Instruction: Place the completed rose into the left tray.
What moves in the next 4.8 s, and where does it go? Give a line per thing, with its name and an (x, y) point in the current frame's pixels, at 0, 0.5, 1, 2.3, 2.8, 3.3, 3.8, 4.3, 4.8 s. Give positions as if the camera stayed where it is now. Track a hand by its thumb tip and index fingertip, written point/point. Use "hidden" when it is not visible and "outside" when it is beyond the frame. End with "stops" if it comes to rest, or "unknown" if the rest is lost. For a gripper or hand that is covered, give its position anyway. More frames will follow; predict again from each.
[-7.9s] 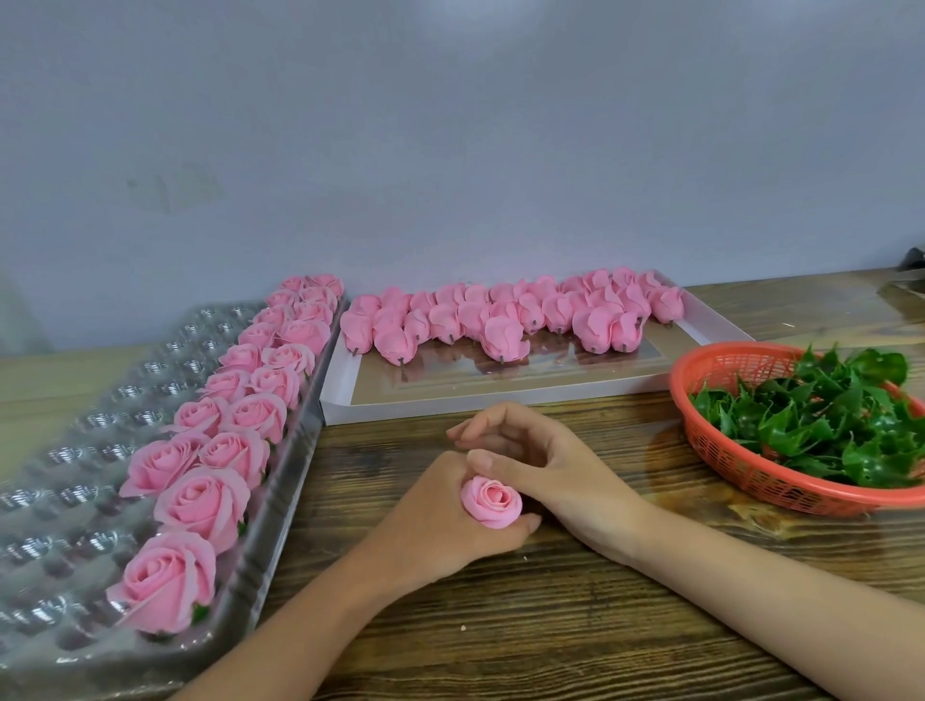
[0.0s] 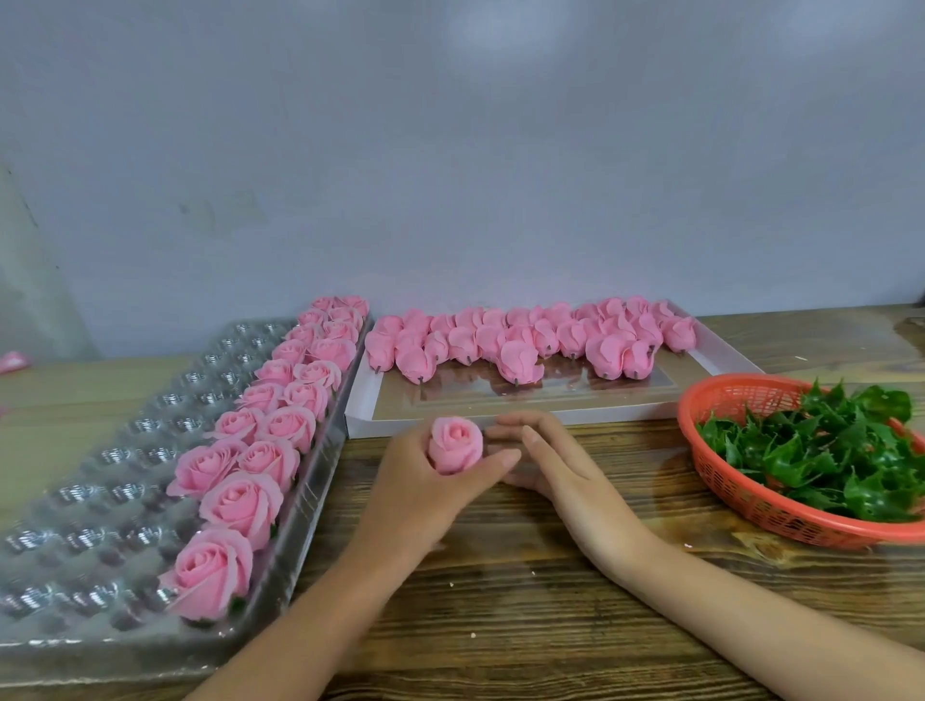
pink rose: (455, 445) (118, 426) (153, 501) (170, 516) stops
left hand: (507, 450)/(474, 439) (161, 452)/(160, 421) (175, 574)/(186, 522) (178, 567)/(199, 501) (186, 565)/(194, 508) (456, 584)/(446, 586) (541, 496)/(539, 492) (539, 492)/(523, 517) (541, 491)/(521, 518)
right hand: (521, 434)/(494, 428) (519, 437)/(493, 435) (513, 438)/(482, 443) (503, 444)/(475, 454) (499, 446)/(471, 460) (501, 451)/(475, 459) (510, 451)/(486, 447) (592, 334)/(577, 319) (622, 360)/(632, 354)

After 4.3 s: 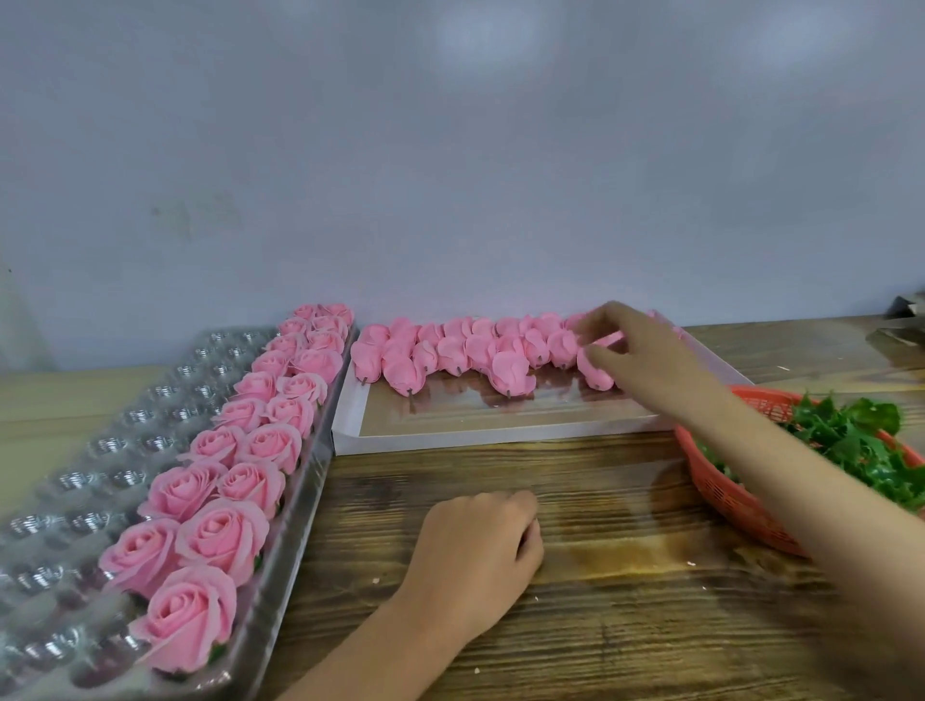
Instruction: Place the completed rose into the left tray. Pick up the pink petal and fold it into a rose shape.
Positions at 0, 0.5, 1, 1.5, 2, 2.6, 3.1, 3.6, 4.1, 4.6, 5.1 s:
pink rose: (629, 372) (623, 371) (611, 310) (528, 453) (509, 473) (487, 466) (504, 483) (513, 494) (514, 495) (498, 483) (494, 480)
left hand: (540, 512)/(524, 539) (541, 511)/(522, 541) (542, 510)/(517, 546) (540, 510)/(534, 496) (546, 504)/(522, 454) (531, 497)/(510, 448) (531, 502)/(526, 470) (528, 499)/(514, 487) (537, 501)/(515, 496) (530, 496)/(530, 477) (522, 487)/(517, 499)
right hand: (589, 347)/(573, 331) (614, 371)/(622, 364) (599, 318)/(613, 299) (522, 493)/(525, 426) (504, 502)/(502, 423) (508, 494)/(501, 444) (502, 509)/(502, 477) (496, 509)/(509, 456) (498, 503)/(509, 476) (513, 505)/(510, 455) (510, 494)/(523, 434)

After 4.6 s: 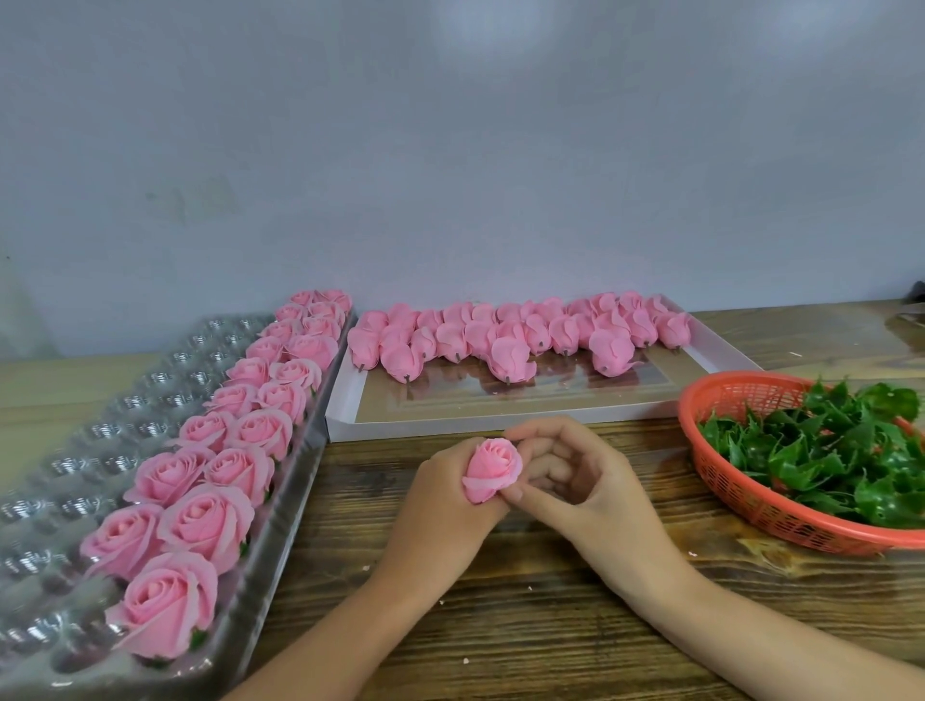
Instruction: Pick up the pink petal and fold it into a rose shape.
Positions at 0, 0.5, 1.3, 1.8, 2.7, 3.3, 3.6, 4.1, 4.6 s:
pink rose: (491, 470) (487, 467) (501, 482) (504, 489) (502, 490) (506, 496) stops
left hand: (525, 483)/(526, 465) (517, 474)/(511, 487) (518, 489)/(514, 490) (530, 483)/(506, 499) (529, 485)/(515, 493) (536, 486)/(521, 499) (529, 487)/(514, 484) (530, 485)/(519, 491) (536, 486)/(523, 491)
right hand: (505, 492)/(503, 441) (502, 481)/(517, 419) (486, 503)/(496, 462) (491, 500)/(496, 478) (493, 498)/(498, 480) (494, 500)/(498, 492) (488, 496)/(501, 468) (491, 503)/(492, 491) (495, 498)/(502, 497)

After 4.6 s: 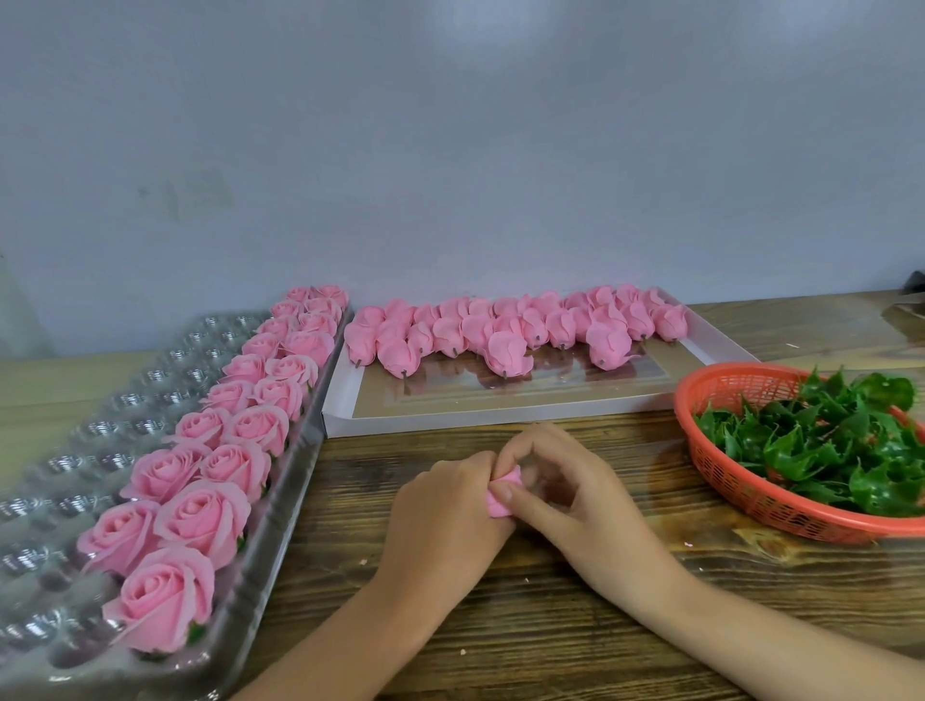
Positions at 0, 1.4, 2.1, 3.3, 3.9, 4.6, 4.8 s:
left hand: (533, 478)/(520, 484) (531, 482)/(518, 493) (527, 480)/(518, 488) (532, 477)/(524, 483) (531, 474)/(514, 486) (528, 479)/(507, 500) (532, 486)/(509, 505)
right hand: (491, 491)/(499, 489) (485, 496)/(497, 490) (481, 496)/(493, 488) (490, 489)/(494, 486) (486, 489)/(498, 484) (530, 416)/(537, 421) (614, 332)/(617, 336)

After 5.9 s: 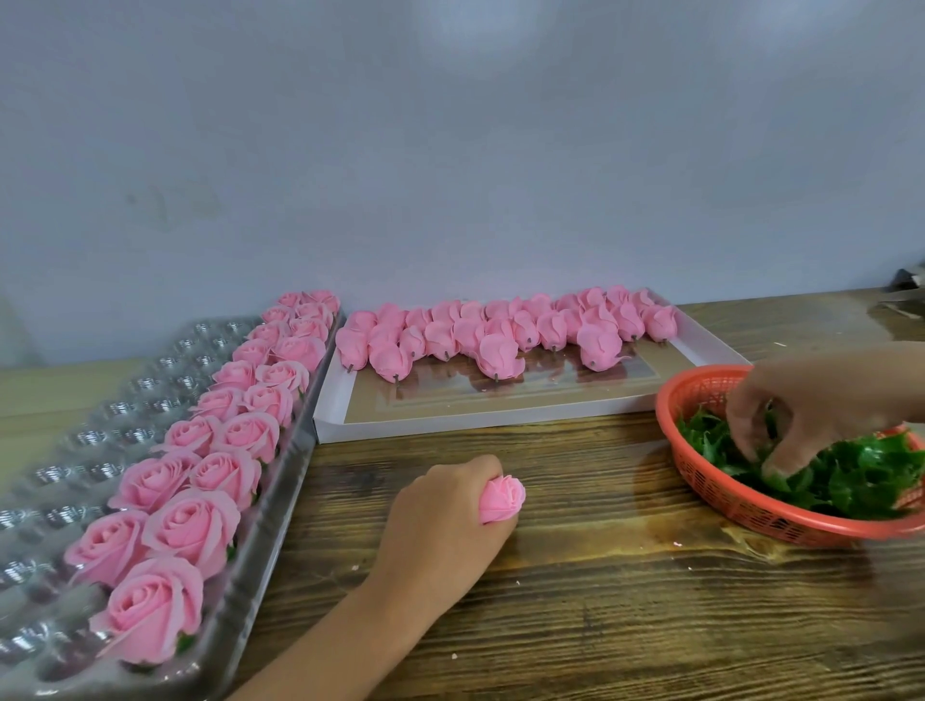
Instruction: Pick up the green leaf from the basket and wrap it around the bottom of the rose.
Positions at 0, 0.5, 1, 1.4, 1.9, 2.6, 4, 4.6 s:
pink rose: (502, 499) (460, 464) (420, 452) (491, 501) (497, 486) (497, 484) (476, 461) (460, 457)
green leaf calyx: hidden (743, 374) (516, 495) hidden hidden hidden (498, 494) hidden
left hand: (525, 495)/(512, 493) (497, 444)/(487, 495) (455, 427)/(456, 470) (530, 461)/(531, 521) (538, 452)/(548, 494) (529, 451)/(540, 482) (511, 442)/(536, 431) (508, 462)/(487, 469)
right hand: (750, 484)/(730, 462) (728, 366)/(730, 358) (506, 495)/(505, 498) (503, 514)/(498, 533) (487, 509)/(477, 517) (498, 513)/(480, 521) (502, 527)/(478, 480) (527, 472)/(507, 457)

